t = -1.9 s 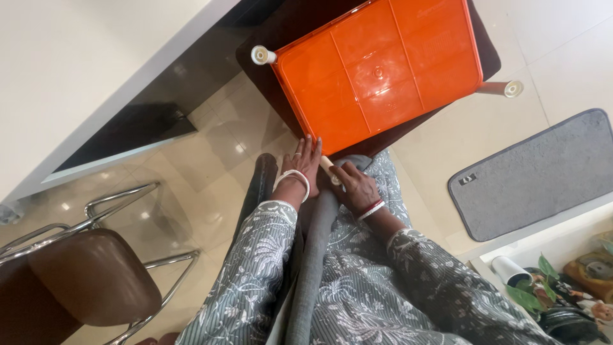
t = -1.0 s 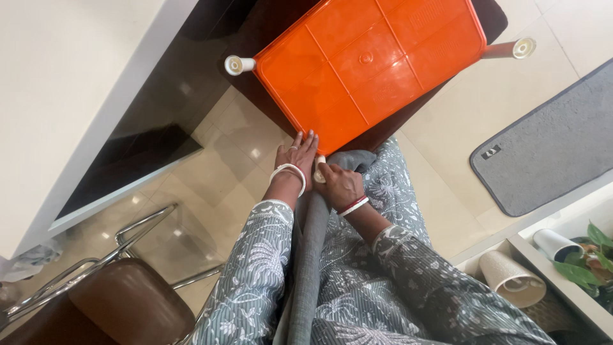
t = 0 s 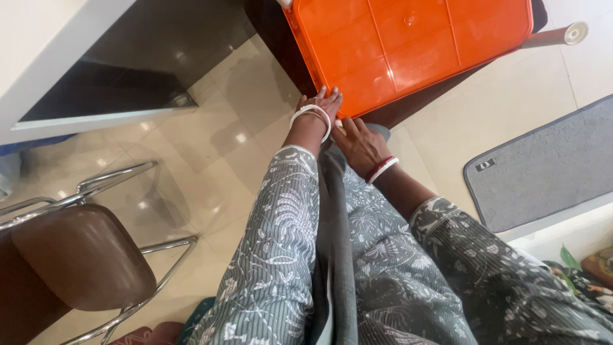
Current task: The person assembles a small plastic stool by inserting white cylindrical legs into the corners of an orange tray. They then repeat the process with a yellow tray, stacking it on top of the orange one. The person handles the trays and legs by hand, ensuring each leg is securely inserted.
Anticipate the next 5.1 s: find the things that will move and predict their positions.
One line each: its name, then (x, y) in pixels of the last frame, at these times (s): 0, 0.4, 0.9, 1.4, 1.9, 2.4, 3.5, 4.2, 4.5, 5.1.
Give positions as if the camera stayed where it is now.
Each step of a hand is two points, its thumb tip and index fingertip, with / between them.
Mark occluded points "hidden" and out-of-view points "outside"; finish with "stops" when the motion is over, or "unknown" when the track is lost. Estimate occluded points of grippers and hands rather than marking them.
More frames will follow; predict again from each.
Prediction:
orange plastic tray: (410, 24) (413, 26) (407, 32) (407, 27) (403, 33) (405, 37) (401, 33) (417, 22) (428, 19) (433, 36)
short white leg with foot: (338, 127) (336, 132) (337, 135) hidden hidden hidden (331, 141) (340, 136) (346, 132) (346, 150)
left hand: (335, 122)/(340, 94) (335, 122)/(340, 97) (330, 121)/(335, 97) (354, 103)/(335, 93) (354, 102)/(334, 97) (353, 103)/(335, 99) (351, 98)/(335, 99) (351, 103)/(343, 94) (343, 97)/(328, 79) (336, 70)/(336, 75)
right hand: (341, 143)/(335, 125) (330, 143)/(344, 134) (326, 139)/(345, 133) (329, 144)/(334, 142) (337, 151)/(335, 139) (335, 152)/(341, 153) (324, 150)/(335, 130) (333, 142)/(344, 122) (441, 84)/(454, 72) (524, 28)/(565, 12)

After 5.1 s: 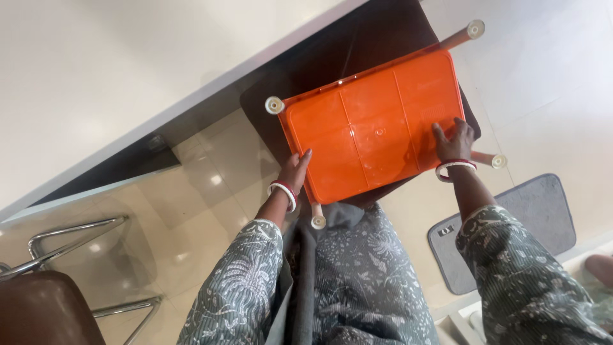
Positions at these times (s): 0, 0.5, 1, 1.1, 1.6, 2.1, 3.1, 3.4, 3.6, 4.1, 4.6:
orange plastic tray: (375, 131) (383, 155) (430, 133) (435, 132) (402, 139) (374, 133) (350, 115) (335, 126) (315, 137) stops
short white leg with foot: (317, 216) (317, 245) hidden hidden hidden hidden hidden hidden hidden hidden hidden
left hand: (307, 153)/(307, 156) (275, 151)/(294, 151) (252, 176)/(285, 151) (251, 181)/(281, 157) (255, 204)/(266, 180) (304, 222)/(280, 184) (320, 199)/(291, 179) (327, 198)/(305, 175) (336, 181)/(313, 153) outside outside
right hand: (435, 128)/(458, 120) (475, 95)/(461, 106) (532, 92)/(521, 77) (534, 94)/(531, 75) (507, 125)/(504, 100) (483, 122)/(478, 83) (440, 119)/(462, 78) (425, 120)/(434, 82) outside outside outside

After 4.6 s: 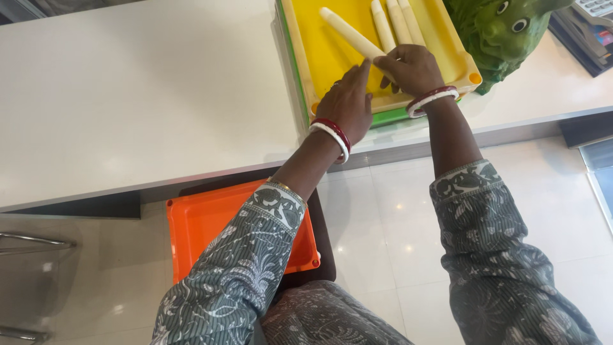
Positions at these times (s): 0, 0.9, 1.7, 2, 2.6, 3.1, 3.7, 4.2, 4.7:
orange plastic tray: (241, 235) (241, 235) (241, 235) (236, 251) (255, 244) (244, 245) stops
long white rod: (354, 38) (329, 234) (306, 196) (302, 201) (313, 190) (313, 181) (312, 177) (313, 175) (318, 196)
left hand: (371, 98)/(368, 60) (341, 253)/(335, 221) (325, 279)/(318, 251) (316, 289)/(308, 268) (293, 296)/(290, 285) (317, 189)/(310, 176) (316, 181)/(309, 172) (315, 180)/(310, 170) (318, 204)/(310, 195)
right hand: (377, 63)/(384, 71) (345, 245)/(352, 233) (311, 198)/(317, 188) (307, 200)/(311, 189) (319, 188)/(327, 178) (311, 186)/(309, 174) (313, 182)/(319, 174) (309, 182)/(313, 168) (314, 196)/(319, 186)

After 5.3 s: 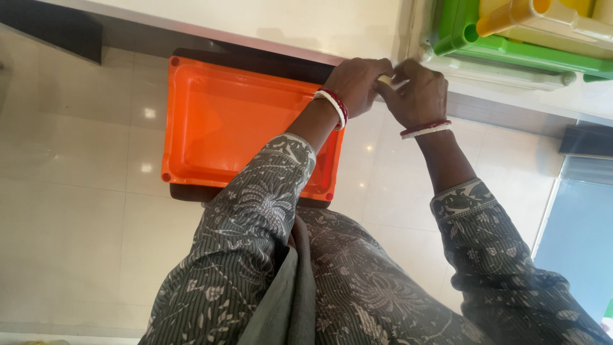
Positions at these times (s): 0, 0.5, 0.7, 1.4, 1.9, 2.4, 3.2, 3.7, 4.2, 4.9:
long white rod: (383, 80) (382, 69) (381, 69) (384, 67) (384, 69) (400, 68) (376, 66) (361, 64) stops
long white rod: hidden hidden hidden hidden hidden hidden outside outside (395, 177) (348, 182)
left hand: (379, 87)/(387, 72) (372, 75)/(381, 56) (369, 72)/(378, 61) (370, 73)/(377, 60) (365, 76)/(377, 68) (385, 75)/(395, 66) (540, 30)/(544, 9) outside (388, 227)/(408, 206) (356, 219)/(373, 199)
right hand: (377, 84)/(396, 76) (376, 69)/(389, 67) (375, 74)/(388, 66) (379, 71)/(389, 63) (387, 65)/(390, 73) (395, 69)/(399, 65) (536, 21)/(542, 28) outside (390, 208)/(403, 200) (364, 204)/(372, 200)

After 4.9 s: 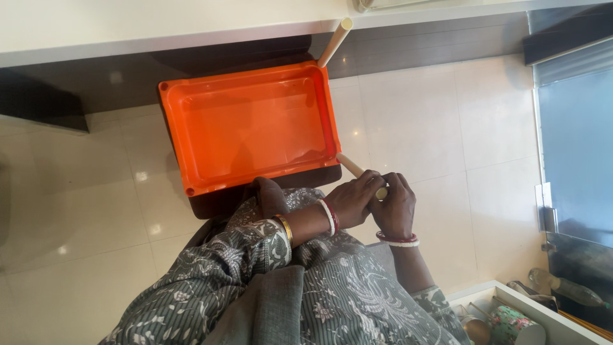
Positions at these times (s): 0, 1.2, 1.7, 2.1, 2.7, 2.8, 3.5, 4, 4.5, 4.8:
long white rod: (361, 175) (357, 171) (367, 167) (368, 168) (388, 211) stops
long white rod: hidden hidden hidden hidden hidden hidden outside outside outside (270, 151)
left hand: (370, 204)/(381, 182) (365, 186)/(376, 164) (363, 168)/(374, 154) (366, 174)/(376, 154) (397, 165)/(413, 128) (421, 142)/(441, 100) outside outside (495, 161)/(553, 90) (330, 207)/(312, 163)
right hand: (374, 188)/(381, 183) (368, 175)/(379, 161) (365, 161)/(377, 163) (366, 167)/(371, 161) (414, 134)/(420, 130) (469, 92)/(473, 90) outside outside (500, 116)/(521, 104) (306, 185)/(316, 170)

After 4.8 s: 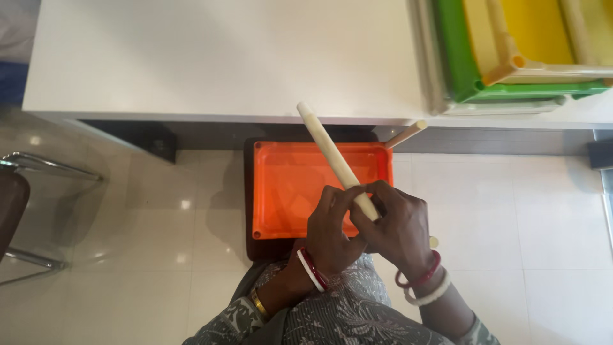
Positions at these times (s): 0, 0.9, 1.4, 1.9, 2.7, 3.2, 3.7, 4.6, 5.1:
long white rod: (337, 161) (223, 184) (216, 186) (215, 160) (220, 144) (200, 161) stops
long white rod: (578, 31) (578, 31) (578, 31) (578, 31) (578, 31) (578, 31) (578, 31) (498, 37) (477, 125)
left hand: (376, 224)/(363, 184) (293, 186)/(276, 166) (291, 185)/(266, 162) (254, 155)/(253, 145) (252, 140)/(255, 132) (284, 144)/(289, 137) (455, 158)/(463, 131) (468, 122)/(463, 100) (458, 148)/(464, 117)
right hand: (357, 203)/(365, 193) (271, 179)/(279, 172) (264, 174)/(271, 167) (255, 147)/(265, 139) (260, 137)/(268, 131) (288, 149)/(282, 129) (462, 151)/(477, 120) (488, 79)/(509, 80) (489, 153)/(504, 144)

